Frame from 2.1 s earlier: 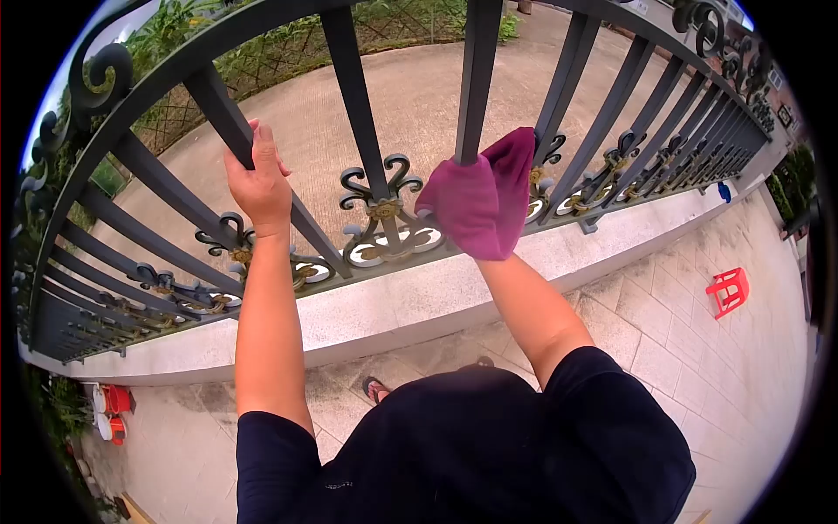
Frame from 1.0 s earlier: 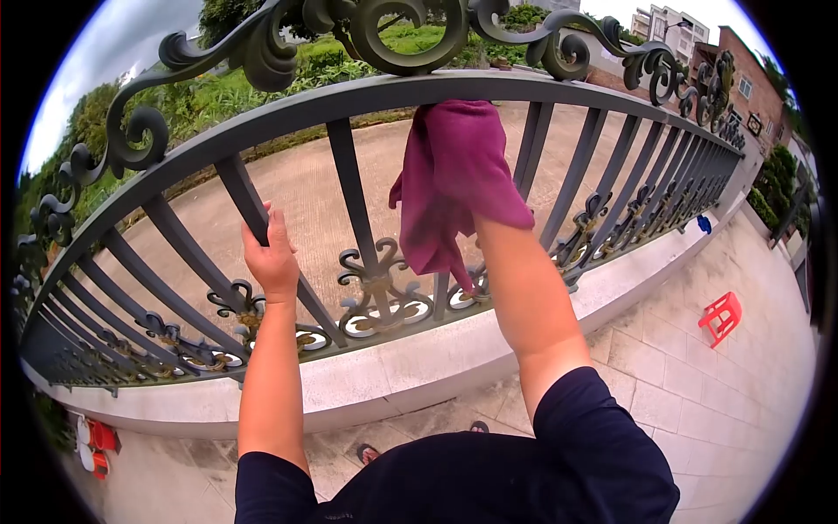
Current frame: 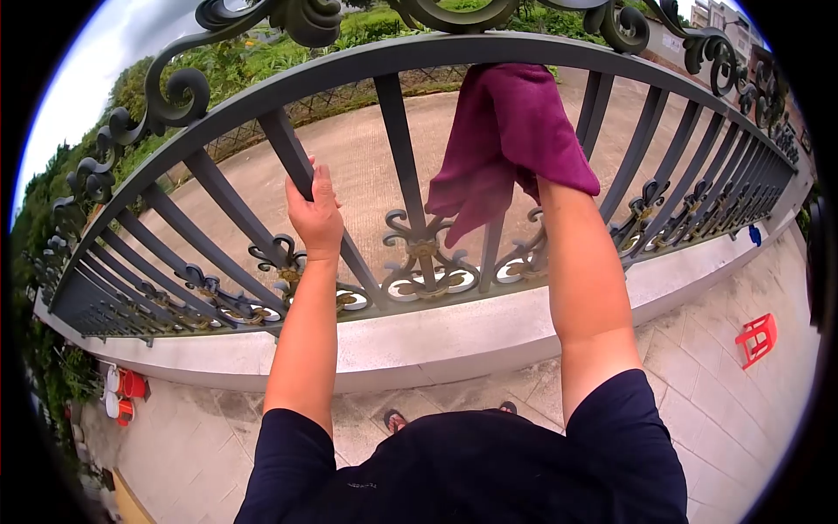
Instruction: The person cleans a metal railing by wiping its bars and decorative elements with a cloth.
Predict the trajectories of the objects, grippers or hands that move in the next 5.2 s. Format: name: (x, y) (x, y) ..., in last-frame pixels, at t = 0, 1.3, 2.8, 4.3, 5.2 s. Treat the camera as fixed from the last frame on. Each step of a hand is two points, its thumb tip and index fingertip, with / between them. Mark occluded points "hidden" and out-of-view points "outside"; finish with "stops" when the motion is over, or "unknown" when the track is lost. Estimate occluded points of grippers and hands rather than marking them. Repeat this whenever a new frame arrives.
purple cleaning cloth: (511, 141) (475, 211) (408, 158) (415, 162) (419, 147)
left hand: (322, 170)/(311, 163) (286, 153)/(309, 148) (244, 125)/(303, 140) (305, 129)/(298, 118) (306, 112)/(302, 121)
right hand: (492, 102)/(478, 80) (428, 221)/(432, 202) (375, 140)/(375, 150) (372, 157)/(369, 148) (370, 124)/(364, 105)

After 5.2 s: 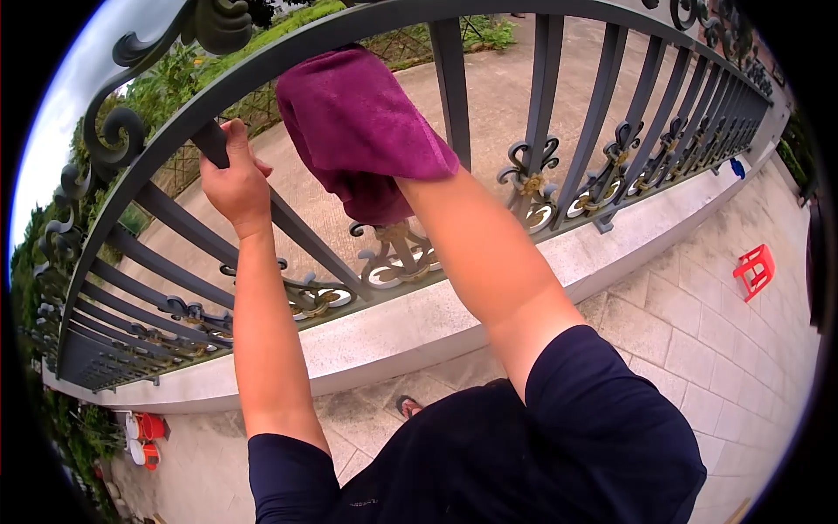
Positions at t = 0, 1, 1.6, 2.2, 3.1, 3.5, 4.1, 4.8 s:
purple cleaning cloth: (360, 128) (396, 204) (352, 128) (356, 151) (345, 144) (358, 146) (374, 211) (347, 154)
right hand: (303, 116)/(294, 98) (345, 175)/(356, 185) (309, 106)/(302, 94) (296, 136)/(302, 125) (297, 111)/(300, 98) (316, 124)/(317, 107) (328, 192)/(337, 180) (305, 89)/(314, 74)

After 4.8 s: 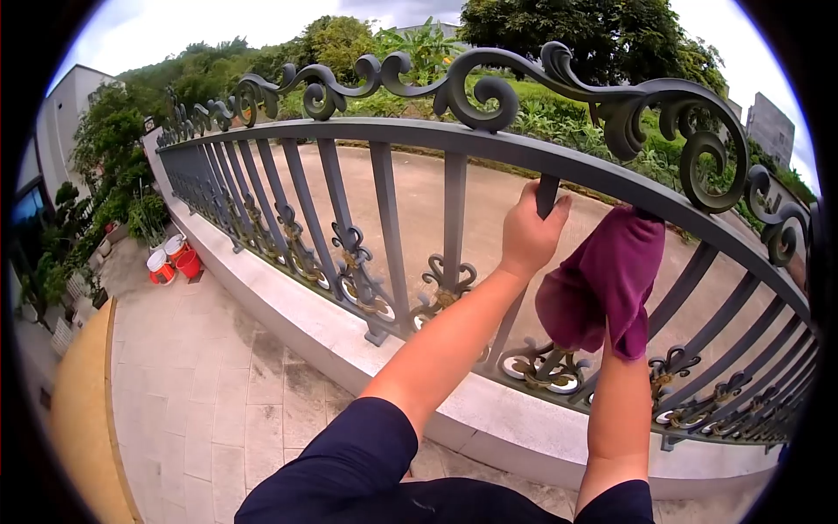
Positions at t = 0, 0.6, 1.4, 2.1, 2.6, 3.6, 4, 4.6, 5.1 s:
purple cleaning cloth: (608, 279) (593, 334) (609, 280) (599, 330) (607, 291) (686, 299) (669, 322) (613, 390) (685, 297)
right hand: (618, 216)/(626, 209) (578, 291)/(587, 297) (611, 215)/(615, 207) (592, 280)/(593, 285) (582, 255)/(595, 246) (672, 272)/(678, 254) (669, 272)/(673, 267) (614, 354)/(616, 361) (678, 256)/(685, 240)

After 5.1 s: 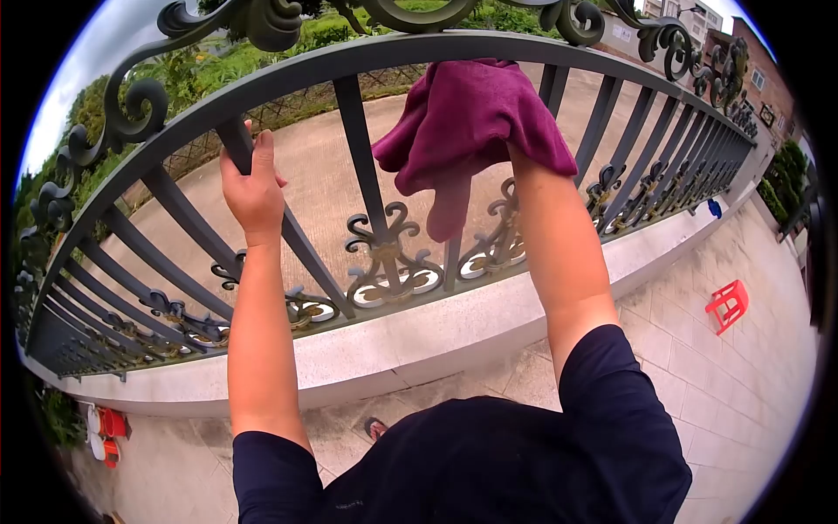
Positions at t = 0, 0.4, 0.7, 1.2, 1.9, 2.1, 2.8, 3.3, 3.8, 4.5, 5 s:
purple cleaning cloth: (469, 131) (466, 194) (459, 270) (472, 163) (479, 137) (484, 153) (472, 268) (465, 136) (474, 169) (457, 273) (460, 282)
left hand: (263, 132)/(252, 125) (269, 135)/(259, 128) (271, 136)/(256, 128) (269, 138)/(253, 125) (268, 141)/(255, 126) (267, 142)/(254, 126) (266, 140)/(255, 127) (269, 141)/(256, 130) (266, 143)/(266, 152) stops
right hand: (428, 96)/(433, 75) (463, 142)/(448, 148) (442, 233)/(439, 244) (460, 100)/(457, 95) (433, 114)/(437, 101) (443, 106)/(457, 102) (450, 232)/(449, 241) (433, 108)/(441, 101) (440, 164)/(451, 149) (426, 256)/(437, 252) (428, 273)/(434, 271)

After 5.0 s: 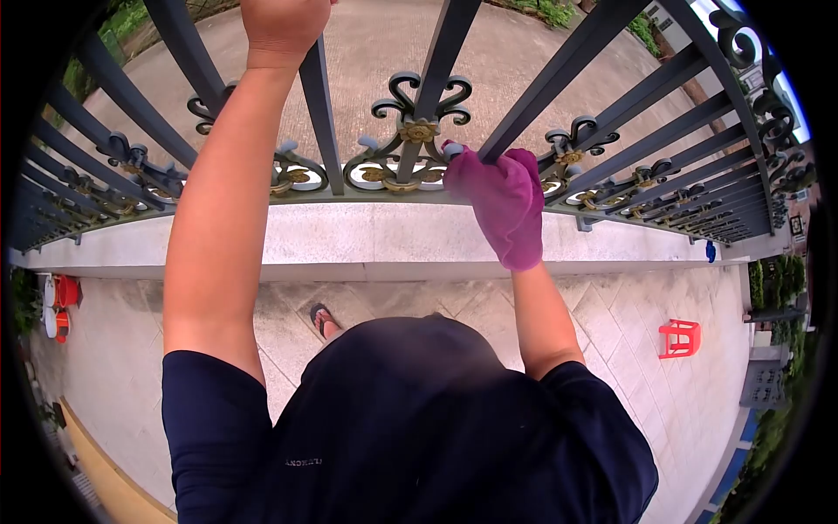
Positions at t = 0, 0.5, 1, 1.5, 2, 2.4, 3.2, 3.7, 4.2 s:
purple cleaning cloth: (501, 200) (495, 203) (483, 202) (496, 200) (506, 164) (584, 130) (685, 125) (663, 92) (640, 136)
right hand: (467, 175)/(476, 175) (481, 180)/(486, 179) (466, 175)/(476, 173) (472, 168)/(481, 158) (485, 132)/(494, 140) (610, 78)/(609, 62) (672, 83)/(676, 68) (660, 42)/(661, 30) (622, 105)/(618, 102)

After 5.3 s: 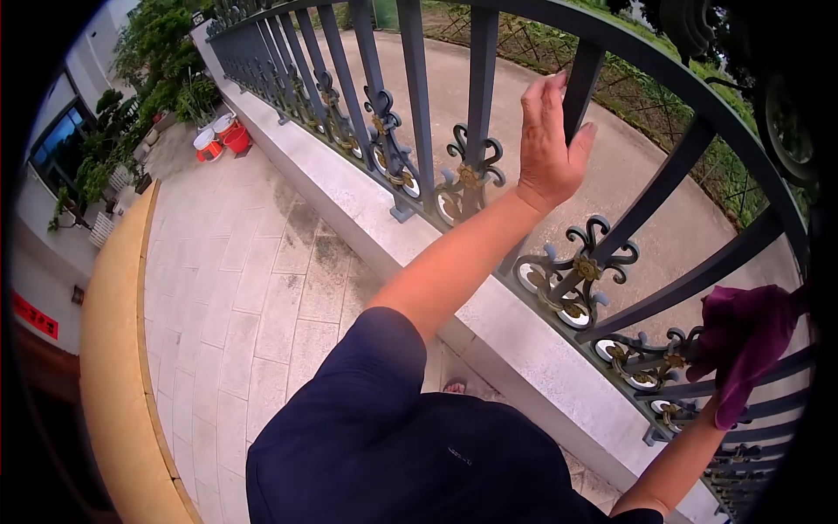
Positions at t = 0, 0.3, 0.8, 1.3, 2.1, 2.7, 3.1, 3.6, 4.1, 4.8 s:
purple cleaning cloth: (744, 341) (708, 367) (707, 457) (685, 459) (761, 354) (724, 316) (693, 345) (713, 330) (722, 317) (745, 413)
left hand: (590, 116)/(564, 82) (577, 377)/(588, 367) (664, 493)/(689, 473) (696, 452)/(705, 414) (790, 327)/(802, 321) (754, 276)/(751, 275) (705, 346)/(706, 329) (739, 307)/(738, 284) (743, 302)/(747, 270) (763, 394)/(779, 373)
right hand: (741, 314)/(742, 319) (711, 315)/(714, 327) (717, 436)/(731, 418) (655, 506)/(679, 486) unknown

